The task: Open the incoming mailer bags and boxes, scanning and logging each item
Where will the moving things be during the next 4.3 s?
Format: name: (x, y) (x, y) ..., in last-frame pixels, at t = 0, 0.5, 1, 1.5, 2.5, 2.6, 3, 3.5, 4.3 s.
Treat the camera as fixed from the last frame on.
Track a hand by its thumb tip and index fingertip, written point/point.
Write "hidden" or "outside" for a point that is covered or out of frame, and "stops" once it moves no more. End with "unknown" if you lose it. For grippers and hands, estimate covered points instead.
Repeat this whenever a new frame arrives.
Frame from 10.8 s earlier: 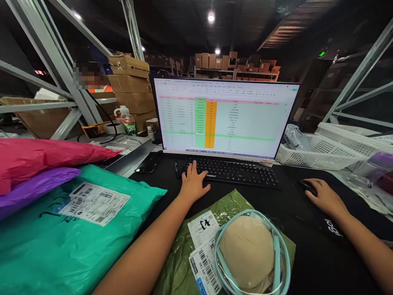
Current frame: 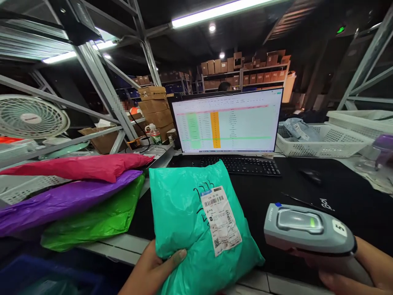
teal mailer bag: (200, 223) (149, 193) (212, 218) (211, 213) (213, 220) (210, 220) (218, 215) (239, 224) (235, 223)
left hand: (184, 249)/(184, 237) (146, 223)/(146, 221) (191, 255)/(195, 237) (199, 216)/(202, 217) (190, 218)/(190, 222) (190, 215)/(190, 220) (191, 210)/(194, 214) (210, 219)/(215, 222) (230, 235)/(230, 245)

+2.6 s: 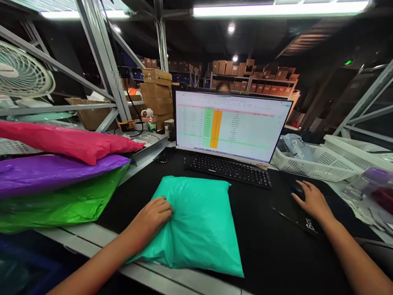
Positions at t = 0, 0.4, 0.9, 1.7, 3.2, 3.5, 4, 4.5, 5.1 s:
teal mailer bag: (193, 223) (204, 220) (224, 234) (220, 232) (211, 244) (211, 246) (200, 242) (212, 227) (202, 223)
pale yellow garment: hidden hidden hidden hidden (228, 229) (234, 235) (218, 274) (210, 270) (216, 250)
left hand: (173, 214)/(172, 220) (175, 210)/(177, 214) (194, 223)/(199, 227) (213, 245)/(210, 255) (161, 246)/(151, 247) (192, 259)/(186, 235) outside outside/(131, 294) (168, 284)/(175, 285)
right hand: (295, 191)/(299, 181) (288, 219)/(289, 213) (266, 219)/(261, 213) (223, 275)/(229, 270) (259, 232)/(269, 238) (253, 238)/(255, 238) outside (294, 268)/(291, 276) (260, 270)/(258, 264)

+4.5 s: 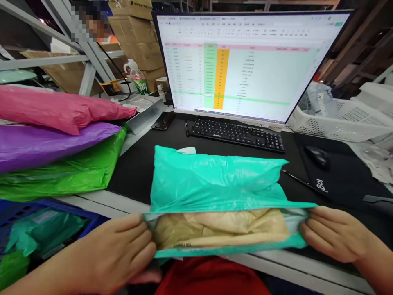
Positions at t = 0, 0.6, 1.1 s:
teal mailer bag: (218, 193) (208, 189) (199, 191)
pale yellow garment: (218, 229) (224, 213) (205, 201)
left hand: (165, 258)/(142, 253) (177, 245)/(184, 244) (179, 239)/(180, 244)
right hand: (302, 225)/(297, 230) (269, 230)/(266, 223) (216, 189)/(221, 189)

